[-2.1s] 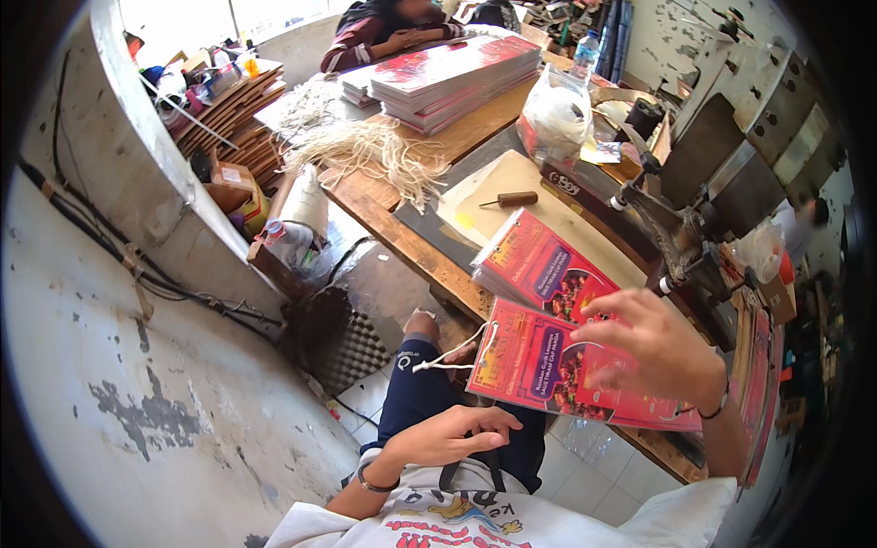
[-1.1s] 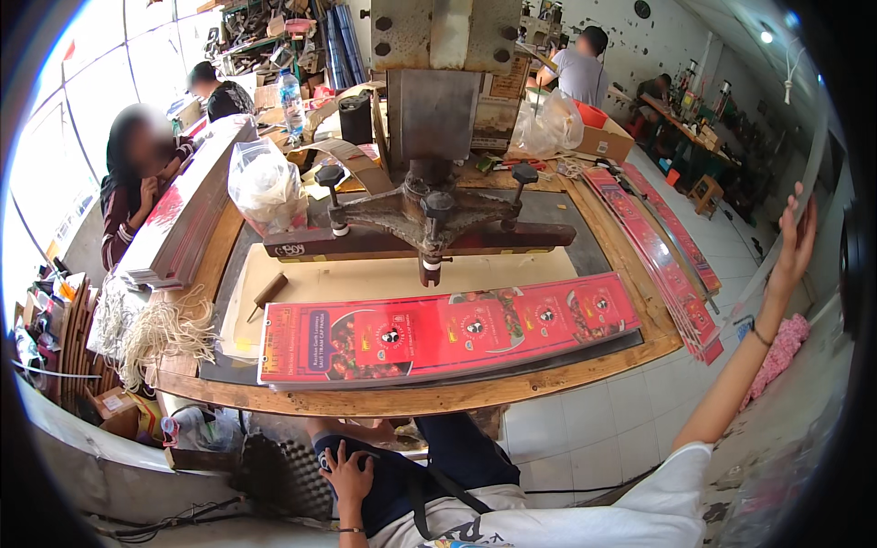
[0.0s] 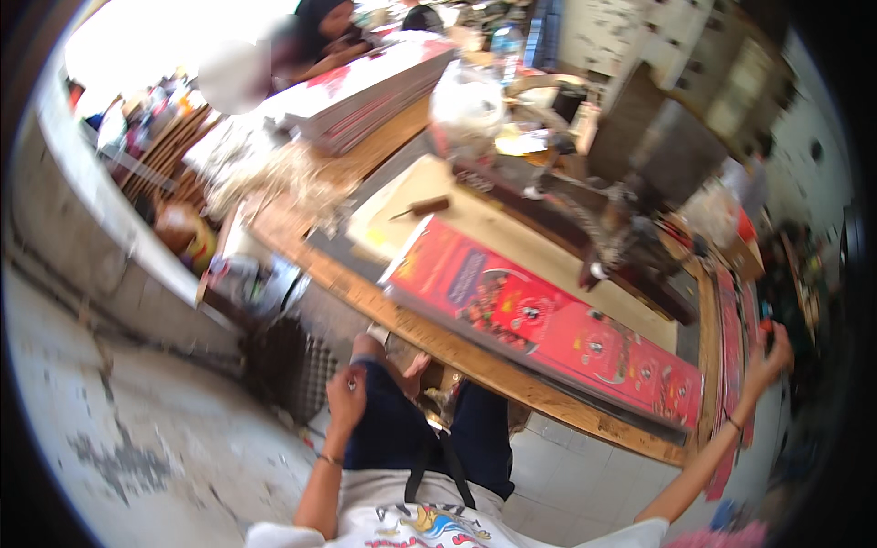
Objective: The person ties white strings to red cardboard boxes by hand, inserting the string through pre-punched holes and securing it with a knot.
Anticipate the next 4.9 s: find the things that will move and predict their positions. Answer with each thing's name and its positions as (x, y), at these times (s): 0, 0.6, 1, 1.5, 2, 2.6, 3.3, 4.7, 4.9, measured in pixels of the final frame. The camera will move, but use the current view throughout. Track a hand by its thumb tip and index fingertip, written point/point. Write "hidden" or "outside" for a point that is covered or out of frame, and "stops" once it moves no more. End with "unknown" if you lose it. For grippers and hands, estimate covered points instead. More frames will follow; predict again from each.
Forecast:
long red printed cardboard pack: (555, 329) (555, 329) (555, 329) (555, 329) (555, 329) (555, 329) (555, 329) (545, 302) (541, 298)
left hand: (364, 374)/(364, 369) (360, 218)/(347, 186) (353, 223)/(340, 198) (350, 217)/(345, 199) (360, 232)/(363, 219) (361, 235)/(365, 221) (387, 264)/(403, 220) (389, 271)/(406, 237) (389, 268)/(405, 240)
right hand: (764, 334)/(779, 324) (419, 297)/(421, 280) (435, 295)/(440, 223) (415, 329)/(415, 245) (424, 303)/(414, 257) (417, 332)/(411, 246) (435, 306)/(431, 222) (419, 306)/(442, 229) (421, 317)/(440, 238)

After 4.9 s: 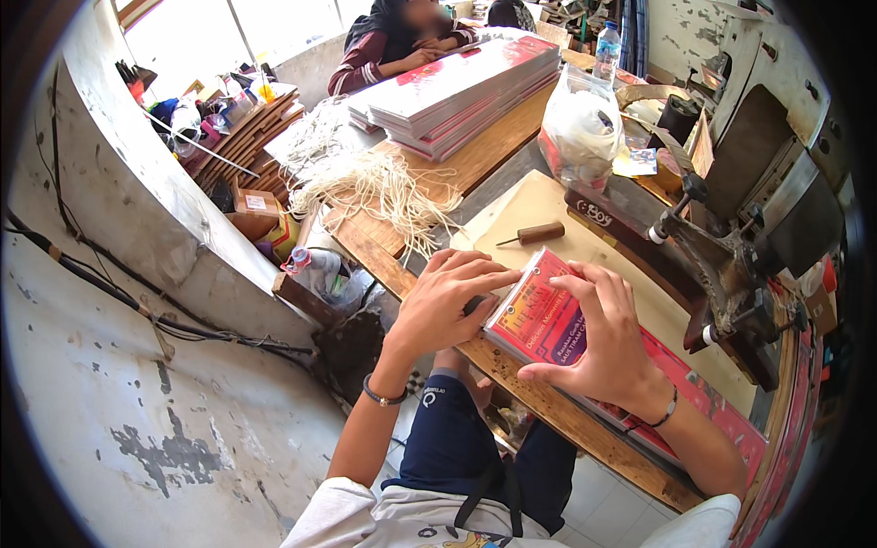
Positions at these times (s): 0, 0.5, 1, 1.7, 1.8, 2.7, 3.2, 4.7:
long red printed cardboard pack: (647, 353) (640, 351) (613, 399) (608, 400) (609, 400) (638, 413) (638, 410) (612, 408)
left hand: (495, 299)/(516, 271) (497, 296)/(520, 270) (495, 296)/(524, 269) (480, 267)/(492, 253) (479, 268)/(491, 252) (530, 371)/(550, 365) (368, 316)/(363, 311) (489, 375)/(485, 378)
right hand: (526, 366)/(560, 281) (538, 359)/(583, 299) (504, 405)/(535, 338) (499, 406)/(527, 334) (499, 406)/(528, 334) (507, 395)/(520, 330) (531, 413)/(534, 398) unknown

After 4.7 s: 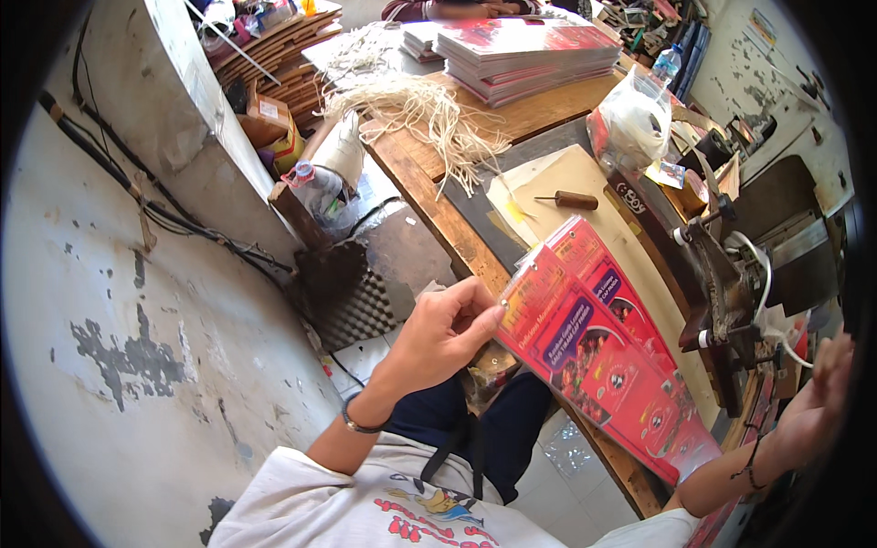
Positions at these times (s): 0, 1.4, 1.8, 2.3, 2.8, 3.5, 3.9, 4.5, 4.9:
long red printed cardboard pack: (610, 373) (593, 406) (597, 394) (601, 394) (602, 396) (593, 408) (595, 406) (601, 409) (601, 409)
left hand: (500, 318)/(492, 321) (505, 366)/(510, 338) (489, 357)/(511, 351) (491, 360)/(513, 355) (494, 349)/(515, 350) (489, 364)/(508, 368) (490, 364)/(509, 354) (487, 373)/(503, 367) (482, 358)/(503, 356)

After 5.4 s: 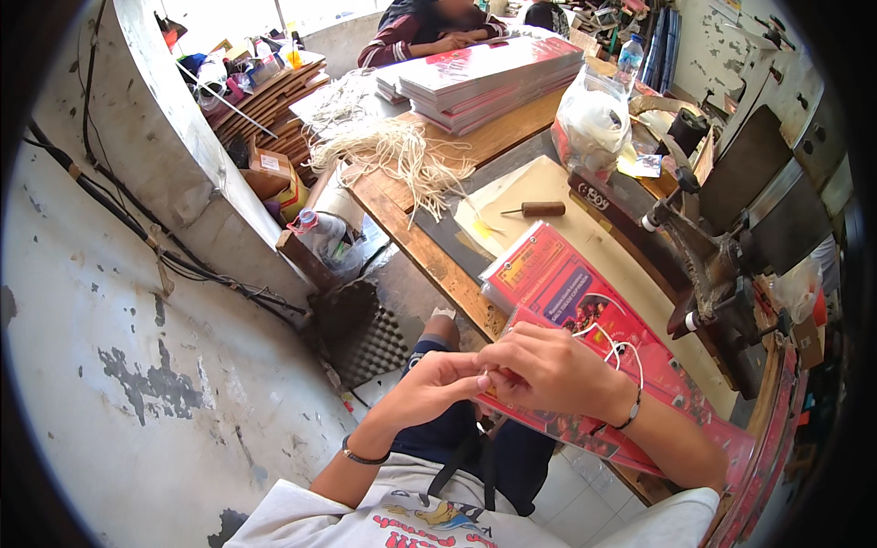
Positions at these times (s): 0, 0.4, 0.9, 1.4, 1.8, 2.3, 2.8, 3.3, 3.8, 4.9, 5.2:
white string: (612, 348) (615, 348) (613, 350) (616, 343) (612, 347) (612, 352) (611, 353) (611, 354) (609, 354) (521, 364) (506, 368)
left hand: (486, 378)/(507, 372) (488, 368)/(503, 372) (484, 367)/(500, 369) (484, 369)/(490, 372) (478, 365)/(487, 369) (475, 368)/(478, 377) (464, 374)/(478, 378) (461, 365)/(475, 370) (465, 362)/(482, 364) (468, 374)/(488, 371) (469, 368)/(491, 363)

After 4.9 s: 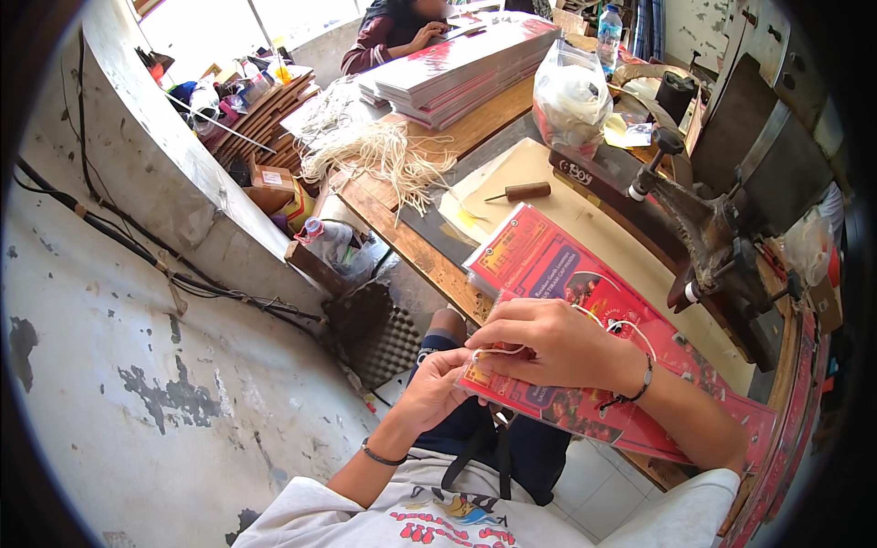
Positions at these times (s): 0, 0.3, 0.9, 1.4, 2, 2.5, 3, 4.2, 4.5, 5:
long red printed cardboard pack: (598, 395) (596, 394) (600, 394) (602, 396) (620, 391) (610, 405) stops
white string: (514, 351) (499, 356) (488, 356) (479, 358) (507, 346) (516, 292) (441, 329) (444, 333) (445, 332) (457, 335)
left hand: (464, 364)/(486, 360) (464, 359)/(487, 352) (459, 362)/(486, 354) (451, 341)/(463, 344) (471, 341)/(475, 354) (468, 363)/(456, 381) (480, 335)/(483, 333) (476, 337)/(482, 320) (473, 336)/(482, 322) (459, 320)/(469, 318)
right hand: (489, 365)/(483, 347) (490, 366)/(480, 353) (492, 365)/(481, 356) (493, 364)/(478, 349) (542, 333)/(532, 327) (618, 198)/(574, 186) (499, 312)/(490, 300) (501, 338)/(489, 315) stops

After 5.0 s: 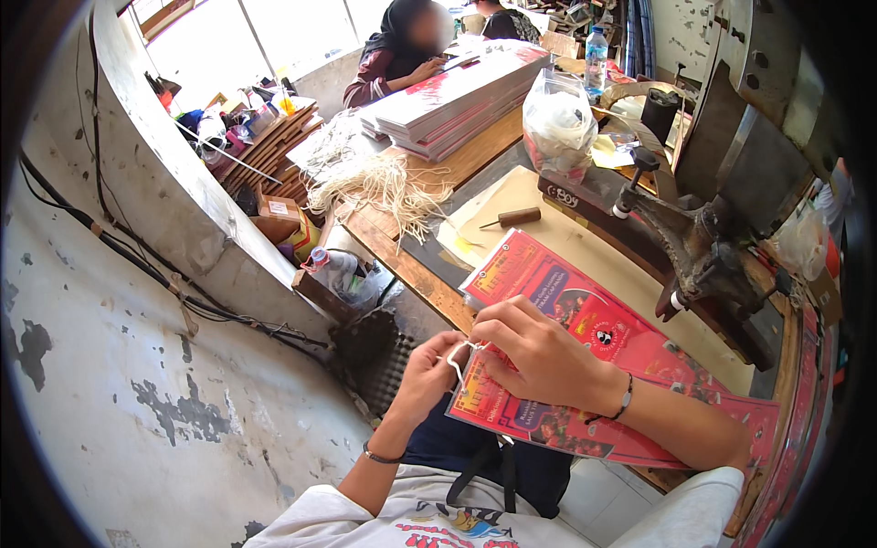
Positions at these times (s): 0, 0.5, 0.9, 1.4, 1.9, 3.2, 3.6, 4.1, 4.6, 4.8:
white string: (456, 352) (464, 351) (472, 348) (461, 338) (464, 350) (471, 356) (474, 354) (481, 352) stops
left hand: (459, 339)/(469, 338) (435, 341)/(441, 342) (464, 337)/(475, 335) (422, 316)/(431, 316) (447, 327)/(455, 328) (473, 325)/(470, 317) (427, 353)/(444, 316) (440, 330)/(447, 314) (471, 328)/(477, 306) (474, 325)/(477, 300)
right hand: (490, 353)/(481, 336) (500, 334)/(487, 308) (501, 332)/(487, 320) (499, 330)/(485, 302) (501, 339)/(488, 328) (490, 333)/(483, 323) (502, 330)/(483, 321) (500, 331)/(490, 315) (489, 331)/(491, 313) (489, 326)/(493, 313)

